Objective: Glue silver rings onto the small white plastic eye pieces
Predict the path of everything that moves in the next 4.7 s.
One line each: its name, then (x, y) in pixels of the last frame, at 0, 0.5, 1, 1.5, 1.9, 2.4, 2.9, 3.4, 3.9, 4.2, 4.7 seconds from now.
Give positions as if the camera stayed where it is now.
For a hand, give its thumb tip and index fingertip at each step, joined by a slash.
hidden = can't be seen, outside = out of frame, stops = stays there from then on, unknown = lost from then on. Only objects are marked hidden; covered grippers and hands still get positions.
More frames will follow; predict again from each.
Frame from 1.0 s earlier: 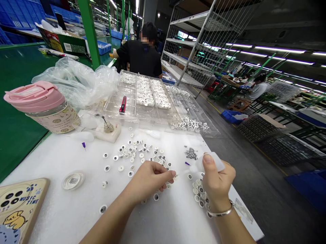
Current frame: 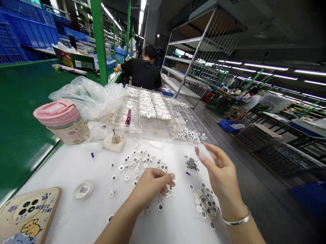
translucent white glue bottle: (205, 153) (176, 156) stops
thin metal rod tool: (115, 135) (115, 135) (115, 135) (114, 134) (175, 134) (177, 152) (179, 151) (136, 127) (122, 126) (115, 135) (115, 135)
small white plastic eye piece: (174, 179) (167, 168) (163, 164) (160, 161) (158, 158) (159, 159) (160, 159) (160, 161) (162, 162) (163, 163) (165, 164)
left hand: (175, 174)/(174, 186) (167, 162)/(168, 173) (156, 162)/(156, 171) (155, 160)/(158, 165) (156, 153)/(160, 162) (159, 155)/(161, 165) (159, 156)/(161, 167) (158, 158)/(160, 167) (154, 159)/(158, 166) (154, 159)/(158, 164) (163, 159)/(165, 168)
right hand: (199, 156)/(201, 145) (171, 159)/(175, 150) (126, 142)/(125, 130) (115, 128)/(113, 129) (183, 132)/(185, 129) (184, 151)/(185, 147) (186, 151)/(188, 147) (139, 125)/(141, 123) (120, 122)/(121, 121) (118, 129)/(118, 122) (166, 169)/(161, 161)

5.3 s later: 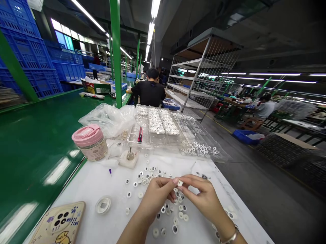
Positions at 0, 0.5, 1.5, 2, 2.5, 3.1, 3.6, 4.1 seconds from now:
small white plastic eye piece: (180, 183) (193, 200) (198, 195) hidden hidden hidden hidden hidden
tiny silver ring: hidden hidden hidden hidden (197, 174) (194, 182) (185, 184) (183, 183)
left hand: (178, 179)/(180, 191) (169, 170)/(175, 179) (185, 190)/(184, 188) (182, 188)/(184, 195) (182, 184)/(183, 189) (185, 185)/(185, 191) (184, 184)/(183, 189) (184, 185)/(186, 181)
right hand: (181, 188)/(175, 179) (194, 202)/(190, 201) (200, 198)/(198, 199) (202, 174)/(199, 172) (198, 172)/(196, 173) (195, 183)/(192, 180) (186, 185)/(184, 183) (186, 183)/(184, 184)

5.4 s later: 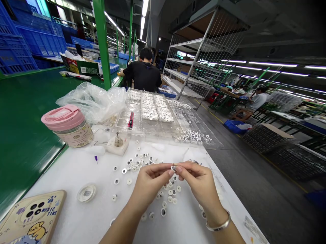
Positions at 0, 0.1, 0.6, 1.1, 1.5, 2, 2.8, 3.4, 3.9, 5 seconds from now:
translucent white glue bottle: (181, 161) (181, 161) (181, 161) (181, 161) (181, 161) (181, 161) (181, 161) (193, 159) (214, 168) (208, 173)
small white plastic eye piece: (173, 169) (173, 169) (173, 169) (173, 169) (172, 166) (170, 166) (170, 167) (169, 168) (177, 177) (178, 181)
left hand: (174, 171)/(175, 166) (174, 171)/(175, 166) (174, 172)/(174, 164) (174, 174)/(174, 167) (171, 169)/(173, 164) (169, 166)/(174, 173) (169, 164)/(171, 169) (170, 165)/(173, 175) (176, 173)/(179, 186) (178, 177)/(179, 188)
right hand: (177, 169)/(174, 167) (177, 170)/(173, 165) (178, 174)/(173, 165) (180, 178)/(175, 166) (178, 177)/(173, 161) (174, 172)/(169, 163) (190, 160)/(187, 162) (194, 158)/(189, 150) (214, 160)/(202, 166) (203, 168)/(195, 173)

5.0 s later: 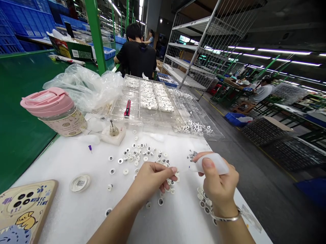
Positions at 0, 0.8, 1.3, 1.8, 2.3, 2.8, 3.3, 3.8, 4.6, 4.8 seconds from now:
right hand: (206, 158)/(196, 164) (208, 157)/(221, 177) (201, 160)/(216, 178) (202, 159)/(216, 178) (202, 159)/(214, 179) (201, 159)/(215, 178) (200, 159)/(214, 178) stops

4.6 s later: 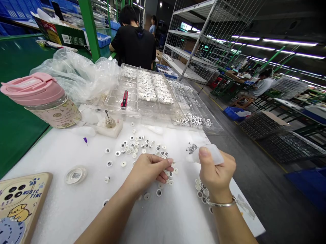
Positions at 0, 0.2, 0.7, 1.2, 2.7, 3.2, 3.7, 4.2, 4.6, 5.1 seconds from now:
translucent white glue bottle: (208, 155) (208, 155) (212, 156) (210, 154) (212, 156) (234, 153) (204, 141) (195, 138) (188, 137) (179, 136)
small white plastic eye piece: (173, 162) (173, 162) (173, 162) (173, 161) (172, 161) (172, 160) (168, 155) (159, 147) (144, 135) (132, 129)
left hand: (174, 159)/(173, 170) (175, 159)/(173, 170) (174, 158)/(173, 169) (174, 159)/(174, 169) (173, 157)/(173, 168) (173, 157)/(174, 167) (170, 152)/(170, 162) (159, 143)/(160, 152) (143, 133)/(146, 138) (131, 129)/(136, 132)
right hand: (199, 151)/(213, 170) (198, 152)/(211, 169) (202, 151)/(214, 169) (200, 151)/(215, 169) (203, 151)/(212, 170) (247, 149)/(223, 158) (192, 139)/(194, 132) (187, 138)/(189, 130) (182, 139)/(182, 134) (174, 139)/(183, 128)

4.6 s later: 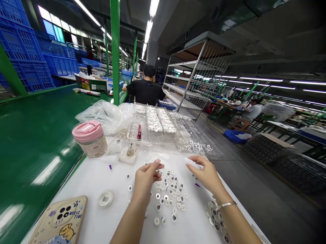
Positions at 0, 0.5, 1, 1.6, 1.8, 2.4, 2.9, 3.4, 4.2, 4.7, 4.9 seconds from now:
translucent white glue bottle: (193, 163) (186, 162) (176, 161) (176, 162) (190, 160) (191, 162) hidden hidden hidden hidden hidden
thin metal rod tool: (130, 148) (130, 148) (130, 148) (130, 148) (130, 148) (130, 148) (130, 148) (167, 142) (169, 154) (163, 141) (145, 139)
small white plastic eye piece: (159, 161) (151, 157) (150, 157) (149, 156) (149, 156) (150, 157) (160, 161) stops
left hand: (160, 160)/(161, 164) (151, 157)/(153, 159) (149, 156)/(151, 159) (147, 155)/(150, 159) (148, 155)/(151, 159) (150, 156)/(152, 159) (157, 160)/(161, 166) stops
right hand: (189, 165)/(188, 160) (182, 165)/(188, 155) (169, 173)/(165, 172) (177, 166)/(172, 160) (186, 164)/(186, 159) (197, 159)/(208, 146) (129, 144)/(130, 145) (173, 138)/(174, 136) (177, 150)/(177, 148) (169, 139)/(170, 137) (150, 136)/(152, 134)

